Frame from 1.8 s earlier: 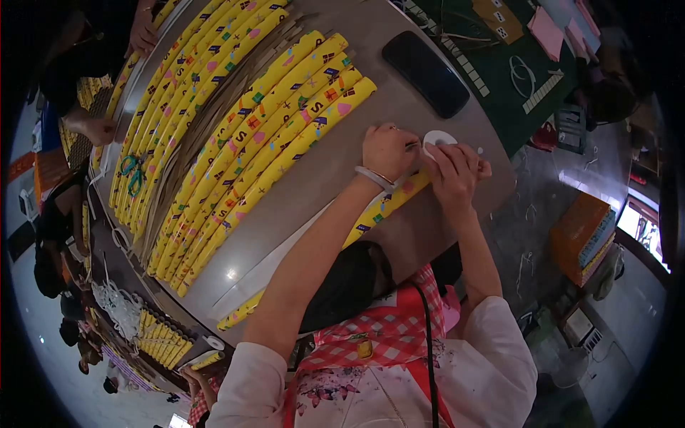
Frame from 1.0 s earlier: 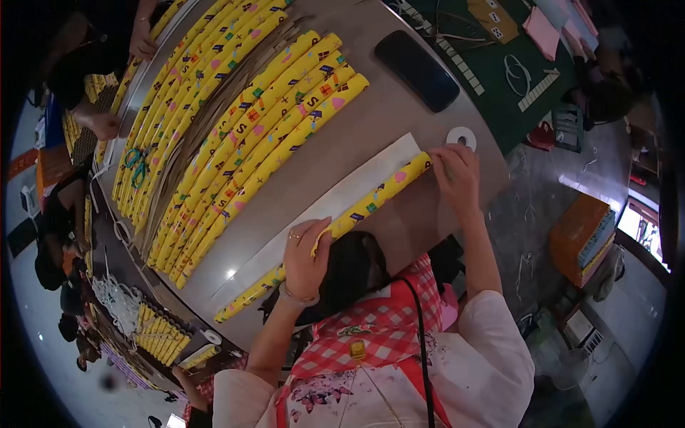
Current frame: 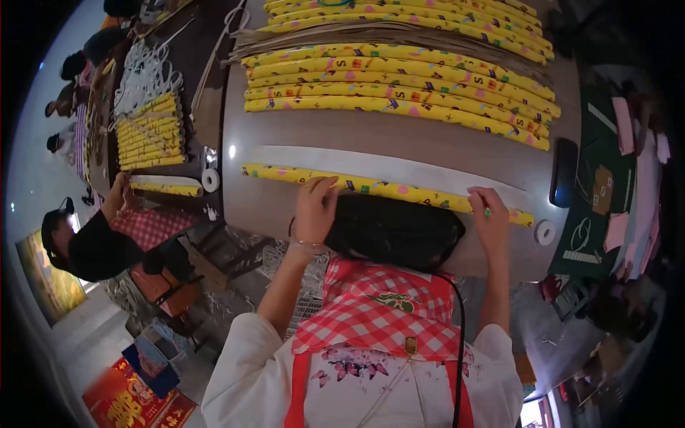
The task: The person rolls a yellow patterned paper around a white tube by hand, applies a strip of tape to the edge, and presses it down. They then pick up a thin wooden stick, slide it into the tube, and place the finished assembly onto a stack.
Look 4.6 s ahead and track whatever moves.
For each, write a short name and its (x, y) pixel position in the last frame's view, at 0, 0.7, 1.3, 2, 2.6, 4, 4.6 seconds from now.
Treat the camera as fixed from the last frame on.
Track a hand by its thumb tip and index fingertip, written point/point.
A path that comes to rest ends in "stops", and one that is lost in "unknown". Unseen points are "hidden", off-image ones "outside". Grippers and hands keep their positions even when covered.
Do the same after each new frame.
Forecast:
yellow patterned paper tube with white flap: (394, 190) (368, 186) (356, 185) (349, 182) (329, 181) (359, 183) (362, 187)
left hand: (337, 188)/(336, 180) (316, 151)/(299, 151) (269, 151)/(259, 150) (268, 150)/(258, 151) (308, 149)/(300, 146) (302, 150)/(293, 143) (254, 152)/(252, 147)
right hand: (474, 196)/(473, 191) (411, 168)/(414, 169) (410, 165)/(416, 166) (329, 148)/(339, 148) (321, 151)/(330, 149) (431, 170)/(446, 171) (458, 189)/(465, 183)

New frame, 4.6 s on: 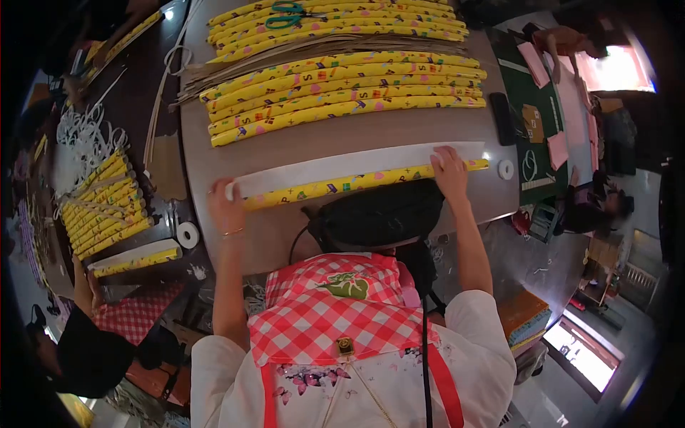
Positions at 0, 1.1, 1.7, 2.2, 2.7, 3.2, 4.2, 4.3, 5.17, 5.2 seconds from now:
yellow patterned paper tube with white flap: (360, 182) (347, 186) (335, 188) (356, 183) (359, 184) (336, 189) stops
right hand: (433, 159)/(436, 152) (249, 196)/(249, 190) (229, 189)/(232, 184) stops

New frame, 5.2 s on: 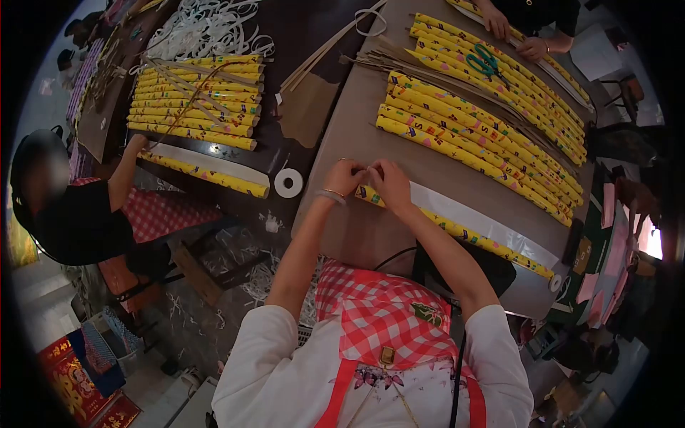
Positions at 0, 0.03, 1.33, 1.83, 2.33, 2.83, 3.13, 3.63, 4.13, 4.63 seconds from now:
yellow patterned paper tube with white flap: (458, 231) (458, 231) (458, 230) (457, 230) (457, 230) (457, 230) (457, 230) (452, 227) (458, 231) (475, 238)
thin white tape backing strip: hidden hidden hidden hidden hidden hidden (376, 177) (431, 199) (444, 195) (450, 199)
left hand: (364, 172)/(362, 170) (364, 173)/(362, 170) (363, 172)/(362, 170) (363, 171)/(361, 169) (363, 171)/(362, 169) (366, 171)/(363, 169) (365, 170)/(362, 169) (364, 170)/(360, 168) (365, 170)/(359, 165) (405, 201)/(407, 195)
right hand: (372, 170)/(376, 168) (372, 170)/(376, 168) (370, 172)/(373, 168) (370, 172)/(373, 169) (370, 171)/(374, 169) (372, 172)/(376, 170) (387, 182)/(392, 180) (477, 225)/(480, 223) (526, 244)/(527, 244) (449, 206)/(454, 193)

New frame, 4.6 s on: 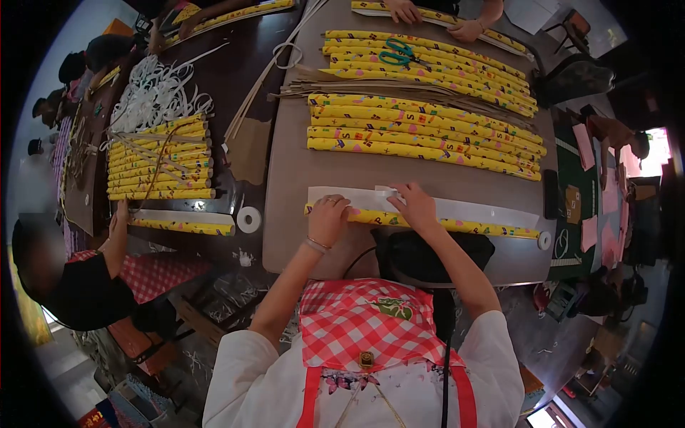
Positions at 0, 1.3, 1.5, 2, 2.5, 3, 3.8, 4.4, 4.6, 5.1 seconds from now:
thin white tape backing strip: (385, 193) (521, 215) (542, 223) (527, 215) (520, 227) (520, 232) (520, 232) hidden hidden hidden
thin flat wooden stick: hidden hidden hidden hidden hidden (411, 84) (422, 85) (433, 150) (363, 237) (454, 292)
left hand: (346, 207)/(346, 201) (382, 223)/(378, 209) (381, 223)/(378, 208) (387, 209)/(388, 194) (390, 94)/(389, 91) (382, 86)/(383, 85) (386, 69)/(384, 70) (361, 252)/(362, 245) (340, 241)/(342, 232) (359, 246)/(360, 239)
right hand: (392, 200)/(394, 186) (517, 219)/(520, 220) (541, 225)/(542, 225) (524, 214)/(527, 206) (494, 217)/(493, 211) (486, 211)/(486, 204) (476, 226)/(479, 215) (379, 226)/(372, 213) (380, 248)/(381, 240) (547, 322)/(553, 317)

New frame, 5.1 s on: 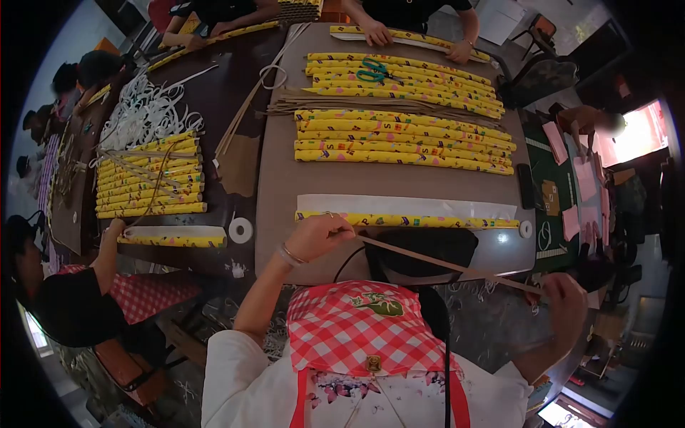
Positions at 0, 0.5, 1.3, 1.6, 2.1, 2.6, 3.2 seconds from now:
thin flat wooden stick: (445, 264) (450, 261) (330, 235) (324, 214) (318, 202) (374, 209) (373, 208)
left hand: (352, 236)/(352, 231) (374, 260)/(375, 252) (313, 234)/(313, 231) (302, 216)/(306, 212) (287, 207)/(283, 205) (312, 211)/(304, 203) (311, 210)/(304, 201)
right hand: (539, 279)/(544, 274) (376, 259)/(375, 238) (345, 237)/(343, 233) (338, 222)/(339, 222) (326, 202)/(327, 202) (320, 201)/(321, 201) (310, 200)/(314, 201)

